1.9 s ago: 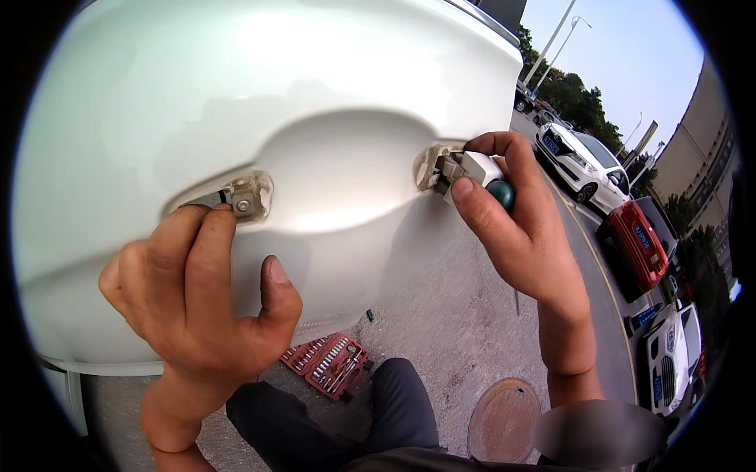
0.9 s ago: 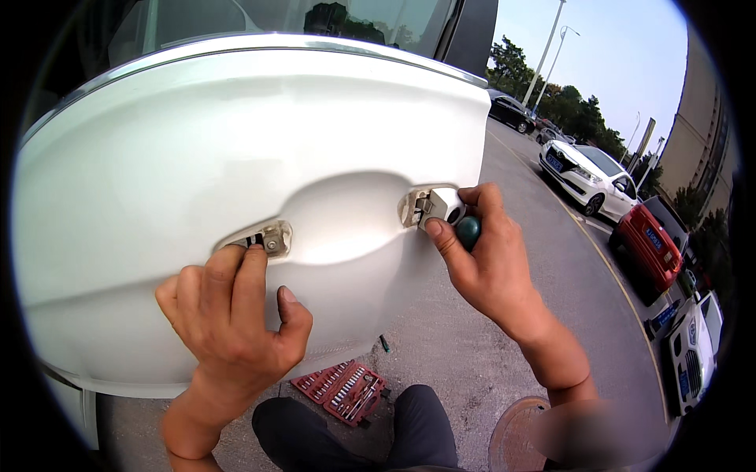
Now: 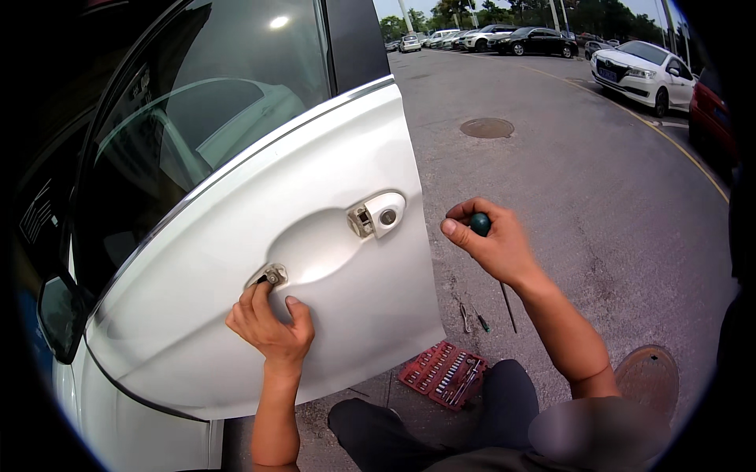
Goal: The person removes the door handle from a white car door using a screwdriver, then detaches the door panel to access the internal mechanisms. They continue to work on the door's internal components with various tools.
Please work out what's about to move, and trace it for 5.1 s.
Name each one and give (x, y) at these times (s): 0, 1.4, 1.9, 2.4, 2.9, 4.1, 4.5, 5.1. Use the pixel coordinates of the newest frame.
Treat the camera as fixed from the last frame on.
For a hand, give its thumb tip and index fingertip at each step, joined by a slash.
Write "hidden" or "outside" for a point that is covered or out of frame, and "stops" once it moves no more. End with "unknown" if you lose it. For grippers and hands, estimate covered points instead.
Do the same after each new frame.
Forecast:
long green-handled screwdriver: (484, 236) (415, 243) (425, 239) (447, 237) (457, 230) (410, 215) (409, 219) (427, 213)
white car door: (266, 224) (245, 222) (245, 233) (236, 261) (227, 278) stops
left hand: (287, 302)/(267, 281) (385, 223)/(373, 191) (340, 294)/(309, 257) (306, 294)/(273, 274) (310, 289)/(274, 270) (310, 295)/(273, 276) stops
right hand: (443, 227)/(452, 216) (397, 253)/(411, 236) (403, 250)/(419, 237) (414, 243)/(428, 232) (417, 231)/(433, 206) (380, 226)/(400, 193) (380, 228)/(395, 195) (387, 232)/(404, 190)

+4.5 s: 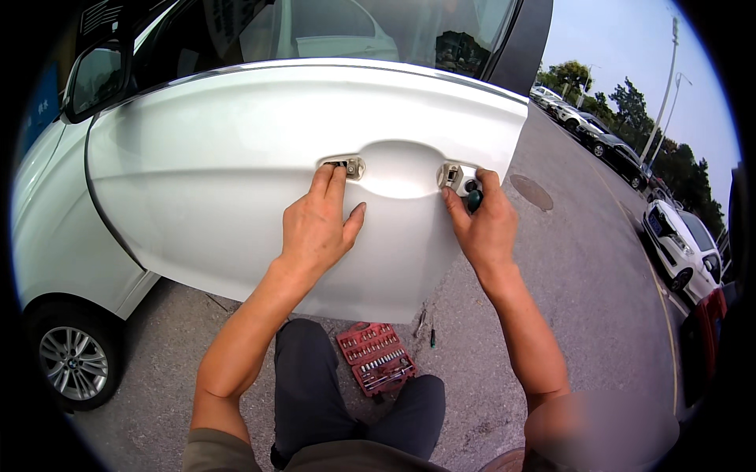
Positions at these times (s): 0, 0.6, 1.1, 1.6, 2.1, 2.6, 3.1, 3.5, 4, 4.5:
door lock cylinder with white cap: (467, 181) (469, 182) (469, 183) (480, 190) (490, 194) (493, 196) (496, 196) (496, 199) (480, 201) (453, 184)
long green-handled screwdriver: (474, 202) (490, 207) (486, 202) (499, 219) (510, 206) (494, 213) (499, 210) (499, 213) (522, 253) (455, 240)
white car door: (313, 139) (313, 139) (313, 139) (313, 139) (313, 139) (313, 139) (313, 139) (313, 139) (313, 139) (362, 124)
left hand: (358, 207)/(338, 170) (360, 209)/(339, 170) (357, 210)/(338, 172) (351, 210)/(344, 174) (353, 212)/(349, 178) (354, 217)/(348, 178) (349, 211)/(347, 179) (347, 210)/(344, 179) (344, 214)/(341, 177) (449, 206)/(448, 175)
right hand: (449, 193)/(475, 179) (455, 199)/(482, 180) (458, 189)/(482, 177) (470, 202)/(493, 179) (482, 190)/(501, 184) (464, 199)/(499, 181) (470, 189)/(496, 190) (470, 192)/(498, 190) (510, 219)/(515, 223) (432, 231)/(450, 236)

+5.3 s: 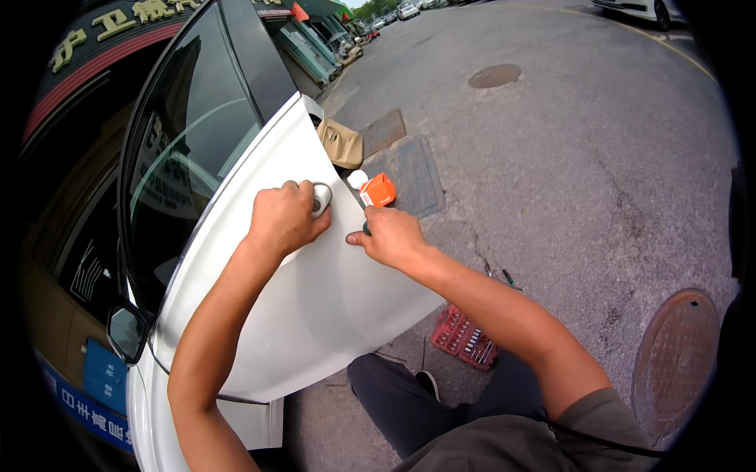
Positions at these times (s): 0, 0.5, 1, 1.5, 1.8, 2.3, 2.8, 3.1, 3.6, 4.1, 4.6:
door lock cylinder with white cap: (320, 198) (325, 191) (322, 189) (322, 193) (319, 195) (312, 202) (301, 222) (281, 314) (318, 428) (389, 392) (443, 345)
long green-handled screwdriver: (367, 229) (372, 226) (372, 225) (371, 225) (368, 227) (368, 225) (369, 227) (371, 226) (386, 217) (415, 190) (462, 224)
white car door: (236, 224) (245, 245) (238, 249) (239, 246) (232, 239) (218, 241) (233, 215) (229, 249) (256, 253) (301, 293) (322, 279)
left hand: (324, 211)/(300, 203) (332, 203)/(301, 211) (331, 203)/(298, 208) (326, 205)/(298, 210) (322, 209)/(293, 215) (317, 213)/(285, 213) (311, 228)/(282, 210) (295, 326)/(261, 292) (316, 428)/(321, 425) (392, 393)/(392, 391) (449, 351)/(443, 340)
right hand: (350, 239)/(375, 228) (354, 238)/(382, 228) (353, 236)/(381, 224) (350, 234)/(378, 223) (349, 238)/(374, 226) (346, 234)/(373, 222) (343, 238)/(369, 226) (349, 237)/(378, 229) (361, 230)/(387, 217) (358, 229)/(382, 202) (329, 239)/(381, 211)

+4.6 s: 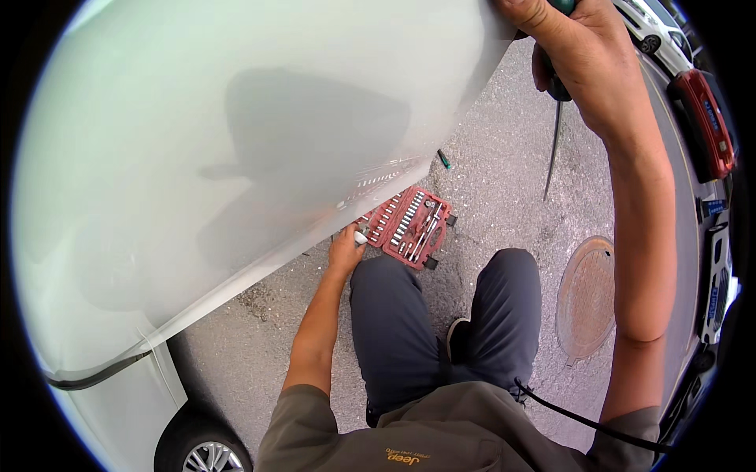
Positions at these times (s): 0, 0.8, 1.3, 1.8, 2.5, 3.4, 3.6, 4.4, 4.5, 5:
door lock cylinder with white cap: (360, 237) (376, 226) stops
long green-handled screwdriver: (559, 92) (529, 135) (525, 134) (535, 145) (362, 146) (359, 178) stops
white car door: (224, 130) (249, 77) (235, 120) stops
small metal socket bit: hidden hidden hidden hidden hidden hidden hidden (512, 221) (537, 215) hidden
left hand: (364, 244)/(356, 229) (350, 239)/(338, 224) (465, 229)/(459, 210) (452, 204)/(449, 205) (316, 206)/(313, 210) (400, 235)/(395, 233) (407, 232)/(404, 227) (500, 216)/(497, 218) (526, 210)/(523, 213) (593, 264)/(585, 263)
right hand: outside outside (549, 76)/(543, 83) (562, 114)/(554, 121) (573, 193)/(568, 185) (498, 244)/(502, 242) (495, 266)/(499, 265) (531, 232)/(524, 222) (554, 223)/(549, 217) (607, 227)/(599, 232)

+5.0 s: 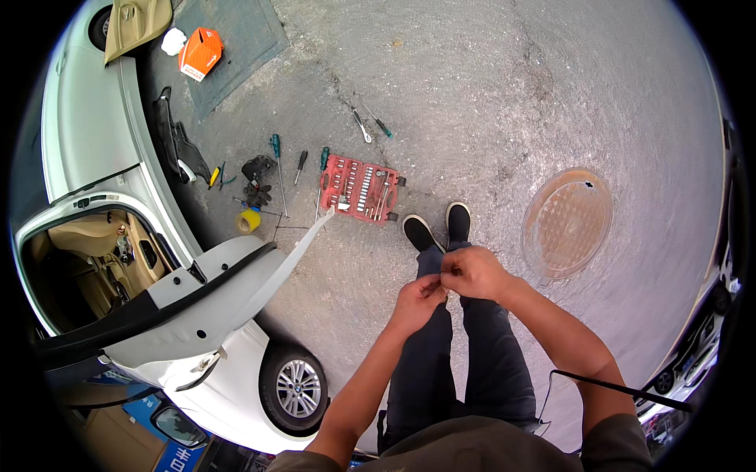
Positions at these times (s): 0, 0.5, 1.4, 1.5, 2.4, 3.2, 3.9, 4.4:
ratchet wrench: (361, 125) (361, 125) (358, 128) (342, 129) (392, 175) (421, 140) (410, 135) (409, 134)
black-handled socket driver: (300, 165) (300, 165) (300, 165) (300, 165) (376, 186) (408, 146) (394, 141) (394, 140)
left hand: (446, 289)/(447, 282) (398, 241)/(402, 240) (330, 233)/(330, 229) (334, 242)/(336, 237) (354, 193)/(361, 187) (329, 187)/(331, 191) (335, 190)/(330, 200) (333, 194)/(328, 202)
right hand: (446, 278)/(449, 272) (424, 156)/(422, 151) (360, 134)/(356, 133) (344, 136)/(338, 135) (394, 187)/(397, 183) (419, 148)/(427, 144) (408, 144)/(416, 141) (407, 144)/(413, 140)

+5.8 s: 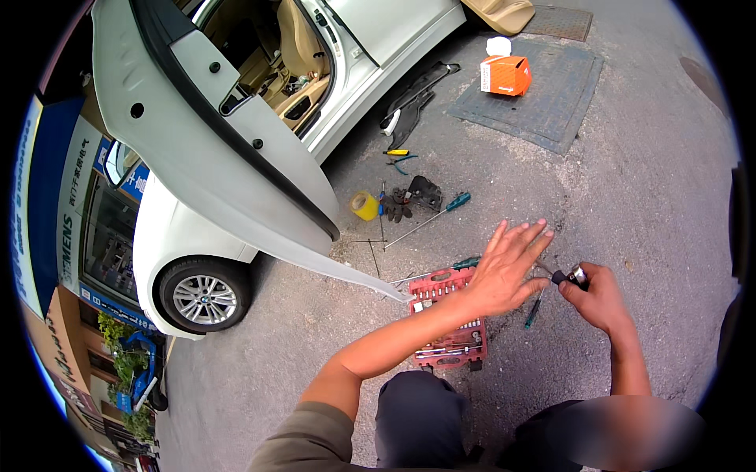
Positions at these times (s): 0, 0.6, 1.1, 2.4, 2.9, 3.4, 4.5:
ratchet wrench: (580, 277) (572, 251) (530, 257) (425, 197) (428, 196) (432, 196) (434, 127)
black-handled socket driver: (556, 276) (529, 260) (477, 275) (345, 175) (341, 159) (348, 147) (350, 154)
left hand: (539, 266)/(534, 228) (525, 268)/(524, 252) (462, 279)/(471, 281) (303, 146)/(335, 151) (301, 144)/(328, 148) (316, 141)/(346, 139) (320, 149)/(346, 139)
right hand: (563, 280)/(571, 285) (575, 243)/(560, 248) (529, 229)/(495, 246) (392, 211)/(373, 159) (400, 189)/(369, 140) (424, 147)/(408, 137) (351, 167)/(355, 135)

